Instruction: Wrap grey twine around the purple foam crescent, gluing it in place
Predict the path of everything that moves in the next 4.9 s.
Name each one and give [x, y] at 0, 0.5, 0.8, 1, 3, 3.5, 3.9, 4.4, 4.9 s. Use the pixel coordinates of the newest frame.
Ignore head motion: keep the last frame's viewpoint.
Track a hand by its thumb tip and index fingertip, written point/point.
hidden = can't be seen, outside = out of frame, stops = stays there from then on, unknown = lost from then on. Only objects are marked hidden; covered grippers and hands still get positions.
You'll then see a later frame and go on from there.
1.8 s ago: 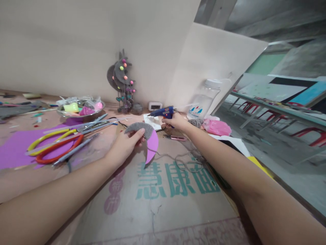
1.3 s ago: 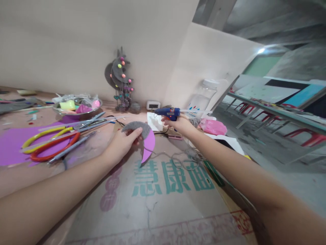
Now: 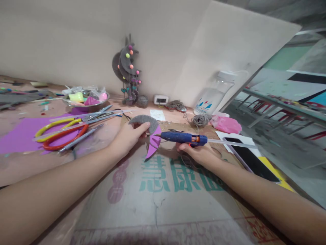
blue hot glue gun: [183, 139] [180, 141] [180, 141] [180, 141] hidden [185, 134] [186, 133] [194, 124] [179, 98]

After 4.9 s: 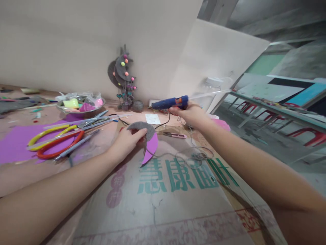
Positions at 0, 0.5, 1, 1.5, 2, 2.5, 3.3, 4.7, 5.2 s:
purple foam crescent partly wrapped in grey twine: [151, 134] [152, 134] [151, 133] [151, 134] [156, 141] [158, 144] [158, 147] [156, 144] [156, 141]
blue hot glue gun: [172, 103] [164, 111] stops
loose strand of grey twine: [178, 159] [178, 159] [159, 150] [163, 143] [164, 142] [165, 140] [165, 140] [165, 149] [164, 148]
left hand: [147, 130]/[145, 135] [148, 129]/[146, 133] [147, 128]/[144, 134] [148, 130]/[145, 136] [152, 136]/[150, 141] [154, 140]/[150, 145] [155, 142]/[150, 147] [155, 136]/[147, 147] [153, 134]/[147, 145]
right hand: [169, 108]/[169, 108] [164, 117]/[168, 117] [156, 153]/[164, 148] [166, 141]/[165, 143] [165, 141]/[165, 143] [165, 140]/[165, 142] [167, 138]/[163, 138] [162, 160]/[153, 148] [163, 150]/[163, 157]

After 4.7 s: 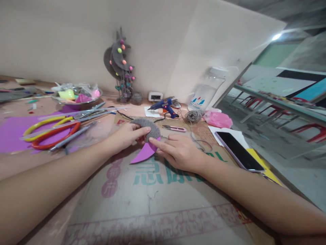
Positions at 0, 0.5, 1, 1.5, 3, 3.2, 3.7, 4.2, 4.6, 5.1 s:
purple foam crescent partly wrapped in grey twine: [154, 137] [154, 134] [155, 136] [156, 136] [156, 135] [157, 136] [157, 135] [157, 131] [149, 127] [154, 124]
loose strand of grey twine: [162, 142] [161, 140] [168, 153] [173, 155] [172, 155] [172, 156] [173, 155] [171, 156] [166, 133] [162, 140]
left hand: [152, 128]/[144, 139] [151, 126]/[144, 137] [153, 129]/[146, 139] [153, 130]/[147, 140] [154, 131]/[147, 140] [153, 131]/[148, 139] [154, 133]/[149, 139] [152, 127]/[147, 135] [153, 131]/[150, 138] [150, 124]/[146, 131]
right hand: [160, 152]/[150, 140] [160, 142]/[160, 149] [159, 138]/[161, 142] [162, 135]/[165, 142] [159, 137]/[163, 146] [158, 139]/[161, 145] [161, 135]/[166, 146] [157, 140]/[160, 147] [167, 134]/[167, 135] [167, 135]/[169, 138]

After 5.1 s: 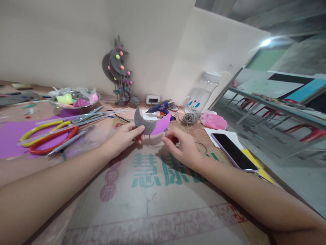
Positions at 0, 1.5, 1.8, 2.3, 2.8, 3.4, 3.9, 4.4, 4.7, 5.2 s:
purple foam crescent partly wrapped in grey twine: [151, 127] [156, 131] [152, 127] [157, 134] [156, 134] [148, 125] [142, 121] [136, 117] [138, 118] [139, 119]
loose strand of grey twine: [159, 143] [170, 152] [170, 151] [174, 156] [174, 156] [182, 132] [169, 144] [175, 126] [167, 164] [170, 160]
left hand: [147, 127]/[143, 134] [149, 130]/[144, 138] [148, 127]/[143, 135] [151, 134]/[148, 140] [149, 133]/[145, 140] [144, 123]/[141, 129] [136, 120]/[138, 123] [131, 118]/[136, 119] [132, 119]/[137, 119] [134, 119]/[139, 120]
right hand: [164, 137]/[166, 140] [160, 136]/[163, 144] [161, 136]/[162, 141] [160, 136]/[162, 145] [160, 139]/[157, 146] [179, 117]/[179, 125] [172, 135]/[169, 133] [183, 122]/[180, 120] [194, 143]/[177, 135] [190, 141]/[194, 144]

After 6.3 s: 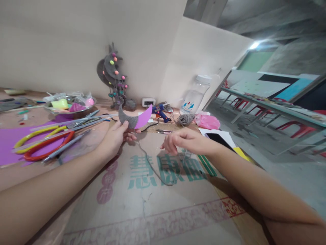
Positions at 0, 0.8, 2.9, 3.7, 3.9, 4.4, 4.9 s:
purple foam crescent partly wrapped in grey twine: [136, 122] [142, 128] stops
blue hot glue gun: [158, 111] [158, 111] [165, 138] [164, 138] [164, 138] [164, 138] [166, 136]
loose strand of grey twine: [161, 178] [160, 171] stops
left hand: [130, 123]/[135, 123] [135, 125]/[136, 128] [136, 125]/[135, 128] stops
right hand: [172, 143]/[174, 157] [170, 118]/[169, 113] [159, 144]/[164, 142] [159, 144]/[165, 143] [159, 144]/[164, 143] [158, 143]/[163, 141] [160, 141]/[165, 140]

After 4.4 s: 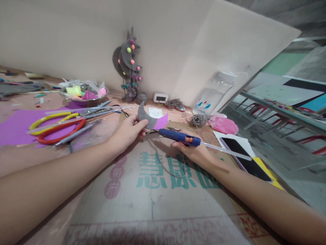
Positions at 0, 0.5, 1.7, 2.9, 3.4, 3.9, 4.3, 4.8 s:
blue hot glue gun: [180, 137] [181, 135] [183, 131] [187, 127] [193, 101] [168, 105] stops
loose strand of grey twine: [168, 171] [168, 171] [168, 171] [168, 171] [168, 171] [168, 171] [168, 171] [149, 148]
left hand: [150, 120]/[146, 124] [150, 121]/[147, 124] [152, 120]/[147, 124] [154, 122]/[149, 126] [154, 120]/[149, 124] [154, 120]/[150, 124] [153, 121]/[149, 123] [153, 123]/[147, 110]
right hand: [171, 142]/[175, 140] [172, 140]/[177, 140] [176, 136]/[180, 139] [180, 129]/[181, 133] [187, 105]/[183, 112] [167, 111]/[169, 110] [172, 126]/[171, 128] [153, 145]/[151, 148]

